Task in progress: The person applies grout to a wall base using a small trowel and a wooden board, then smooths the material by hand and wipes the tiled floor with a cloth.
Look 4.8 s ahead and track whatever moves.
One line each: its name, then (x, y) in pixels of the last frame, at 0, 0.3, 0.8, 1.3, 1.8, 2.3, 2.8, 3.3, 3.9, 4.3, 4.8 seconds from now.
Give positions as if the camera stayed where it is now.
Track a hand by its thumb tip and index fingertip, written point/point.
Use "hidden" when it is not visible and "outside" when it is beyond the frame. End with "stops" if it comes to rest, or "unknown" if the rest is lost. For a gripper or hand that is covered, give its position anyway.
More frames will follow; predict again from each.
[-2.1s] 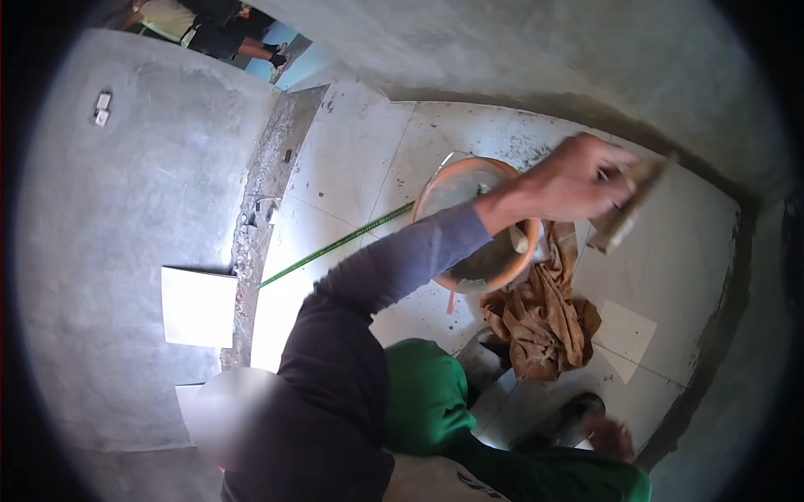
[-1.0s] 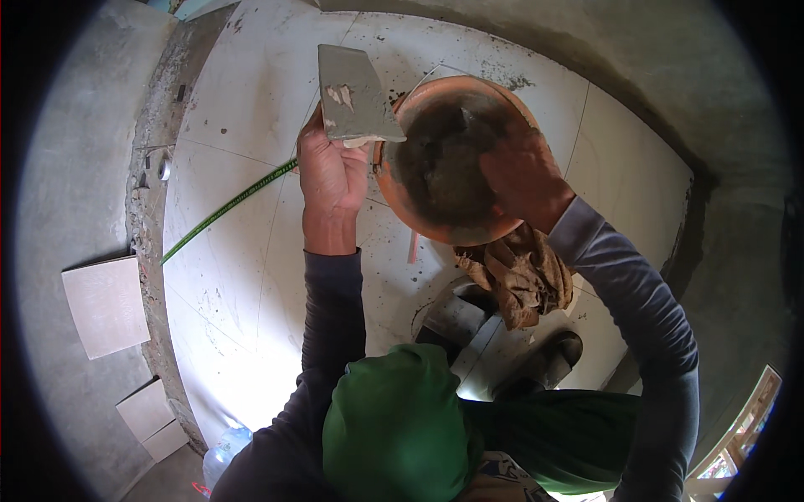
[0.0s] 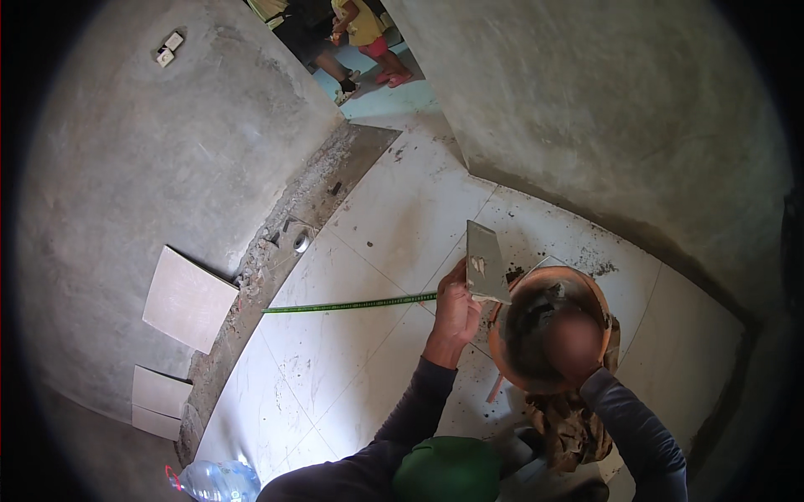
wooden plastering float: (485, 262) (486, 269) (562, 327) (518, 273) (495, 274) (493, 275) (528, 285) (525, 278) (683, 322) (722, 368) (738, 352)
small trowel with wooden handle: hidden hidden (610, 318) (609, 325) (597, 319) (586, 313) (574, 307) hidden hidden hidden hidden
left hand: (474, 279)/(482, 249) (470, 272)/(484, 263) (546, 300)/(572, 303) (497, 271)/(520, 260) (482, 275)/(498, 261) (480, 273)/(494, 262) (512, 284)/(529, 275) (506, 281)/(520, 267) (665, 313)/(681, 311) (717, 366)/(726, 365) (741, 350)/(741, 347)
right hand: (551, 332)/(559, 317) (573, 336)/(575, 319) (624, 325)/(608, 337) (643, 354)/(626, 327) (540, 326)/(539, 317) (555, 325)/(557, 301) (593, 302)/(580, 314) (590, 322)/(591, 302) (676, 393)/(680, 382) (669, 430)/(685, 417) (663, 429)/(679, 416)

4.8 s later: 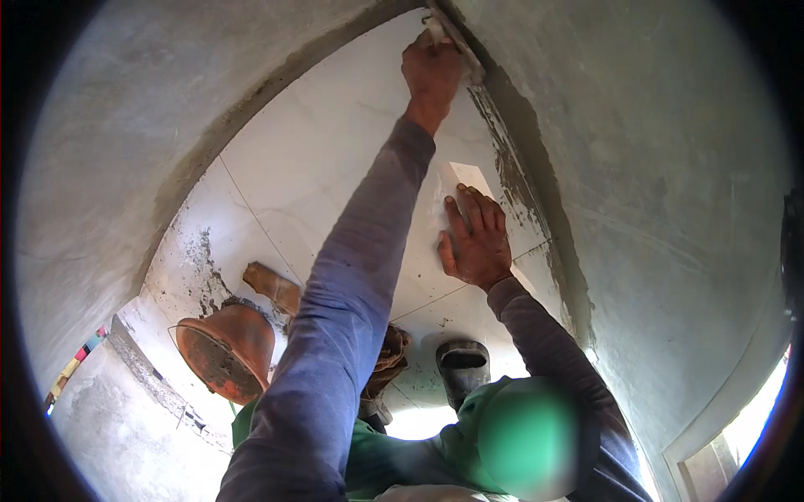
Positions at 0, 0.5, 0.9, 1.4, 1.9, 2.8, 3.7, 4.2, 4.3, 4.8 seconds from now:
wooden plastering float: (456, 45) (474, 74) (506, 90) (450, 56) (454, 86) (450, 56) (461, 22) (457, 41) (453, 39) (447, 39)
left hand: (456, 40)/(456, 33) (461, 71)/(459, 60) (501, 82)/(486, 57) (445, 50)/(446, 37) (450, 81)/(445, 67) (441, 53)/(433, 41) (450, 14)/(458, 13) (454, 31)/(453, 26) (450, 31)/(451, 29) (438, 30)/(435, 22)

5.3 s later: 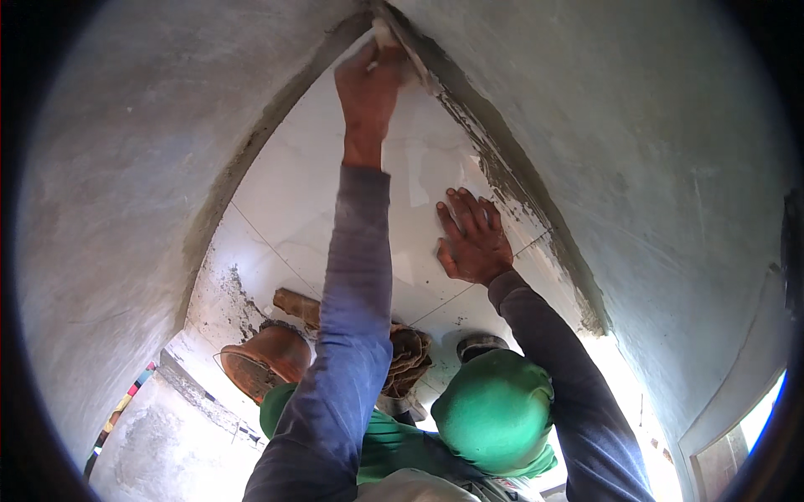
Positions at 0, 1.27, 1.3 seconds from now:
wooden plastering float: (404, 50) (477, 128) (469, 127)
left hand: (392, 47)/(393, 41) (464, 120)/(463, 114) (454, 118)/(454, 111)

